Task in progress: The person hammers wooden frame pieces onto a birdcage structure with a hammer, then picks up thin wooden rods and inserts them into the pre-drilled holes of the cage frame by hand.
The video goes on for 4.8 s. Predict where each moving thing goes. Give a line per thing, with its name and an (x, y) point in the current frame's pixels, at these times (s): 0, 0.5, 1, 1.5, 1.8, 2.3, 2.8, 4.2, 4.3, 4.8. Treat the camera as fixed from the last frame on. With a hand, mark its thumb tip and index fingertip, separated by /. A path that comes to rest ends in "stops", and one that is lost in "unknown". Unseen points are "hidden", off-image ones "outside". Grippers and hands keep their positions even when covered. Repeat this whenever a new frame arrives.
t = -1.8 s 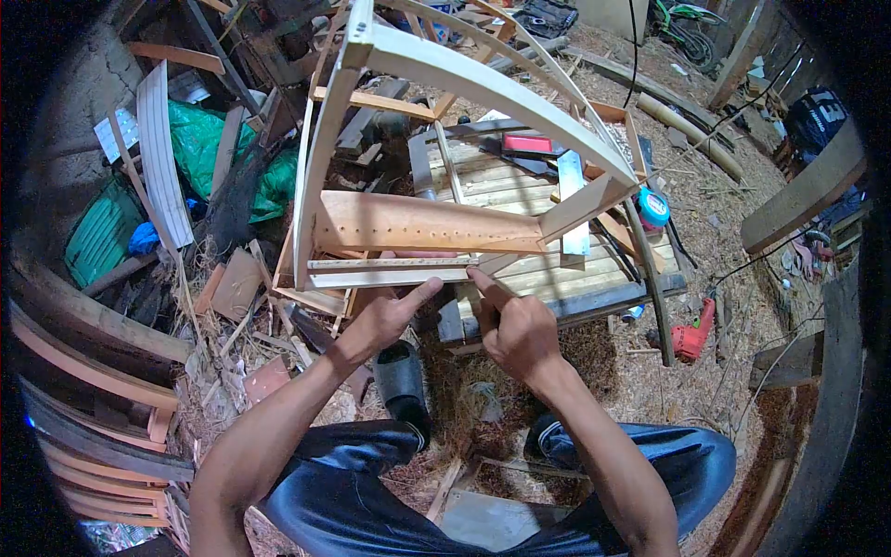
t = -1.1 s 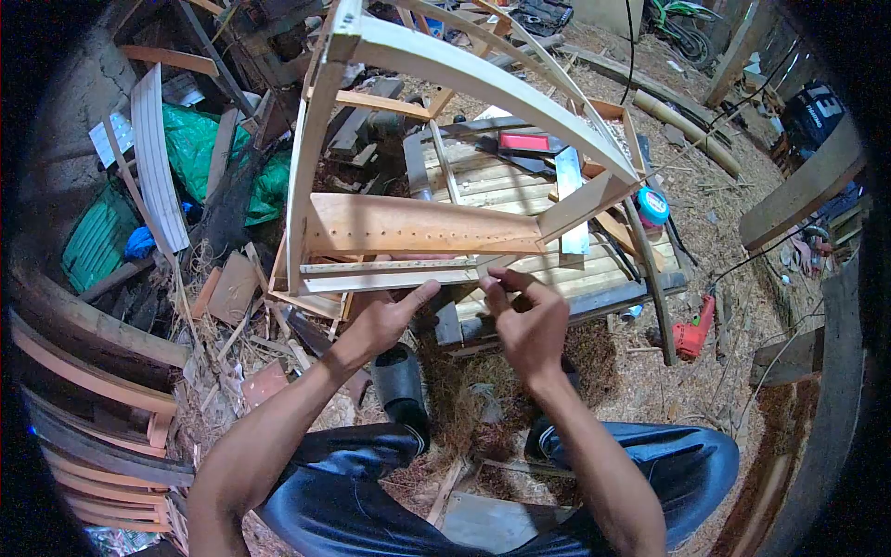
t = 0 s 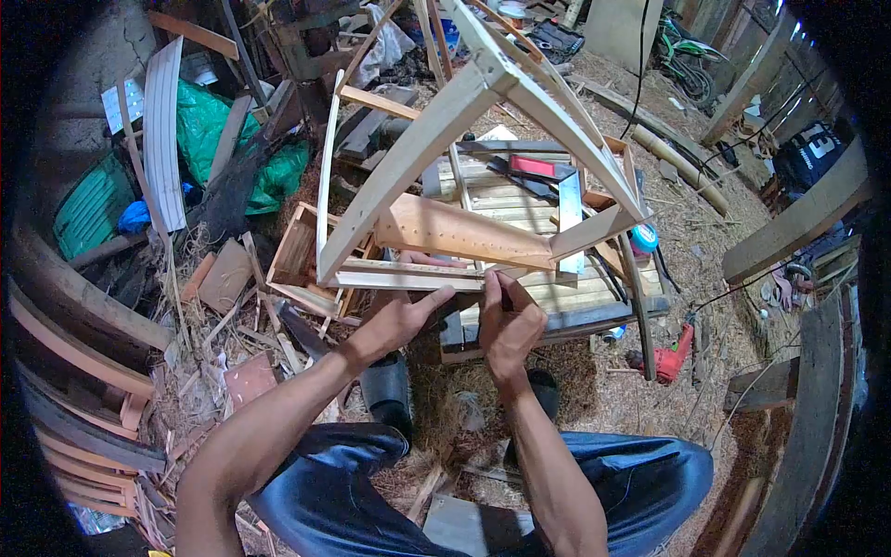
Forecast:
wooden birdcage frame: (462, 164) (463, 165) (473, 167) (453, 175) (475, 162) (508, 6) (638, 0) (552, 65) (593, 84) (660, 189)
left hand: (449, 287)/(448, 266) (450, 287)/(446, 260) (446, 290)/(436, 271) (441, 286)/(423, 305) (447, 281)/(441, 276) (428, 179)/(428, 153) (399, 305)/(392, 173) (251, 191)/(316, 111) (275, 199)/(340, 112) (338, 277)/(375, 163)
right hand: (497, 271)/(499, 269) (495, 272)/(499, 271) (495, 275)/(497, 271) (516, 289)/(530, 273) (488, 292)/(495, 271) (522, 266)/(524, 220) (528, 407)/(519, 348) (547, 461)/(553, 423) (574, 527)/(574, 490) (511, 452)/(496, 432)

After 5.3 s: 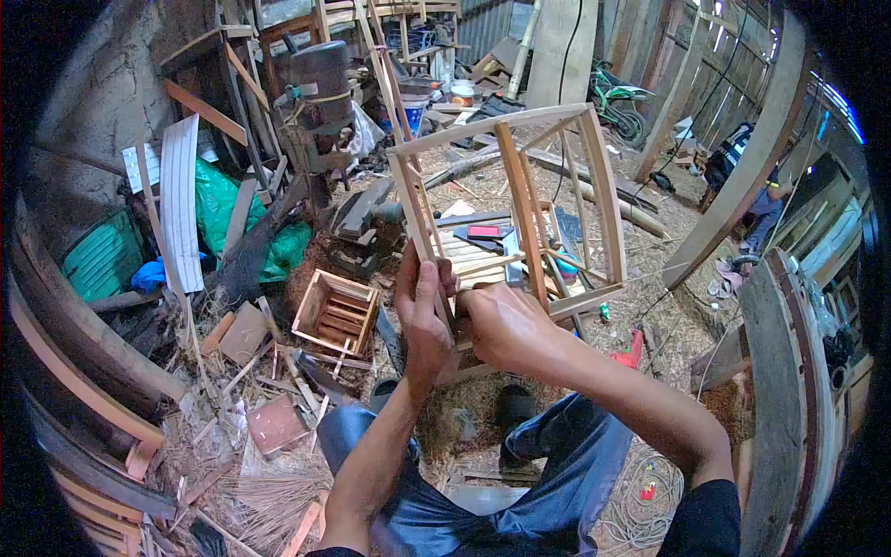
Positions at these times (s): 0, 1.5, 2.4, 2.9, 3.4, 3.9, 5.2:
left hand: (423, 258)/(427, 231) (410, 260)/(422, 234) (409, 260)/(416, 231) (410, 259)/(415, 227) (405, 261)/(425, 262) (407, 259)/(431, 259) (408, 260)/(433, 264)

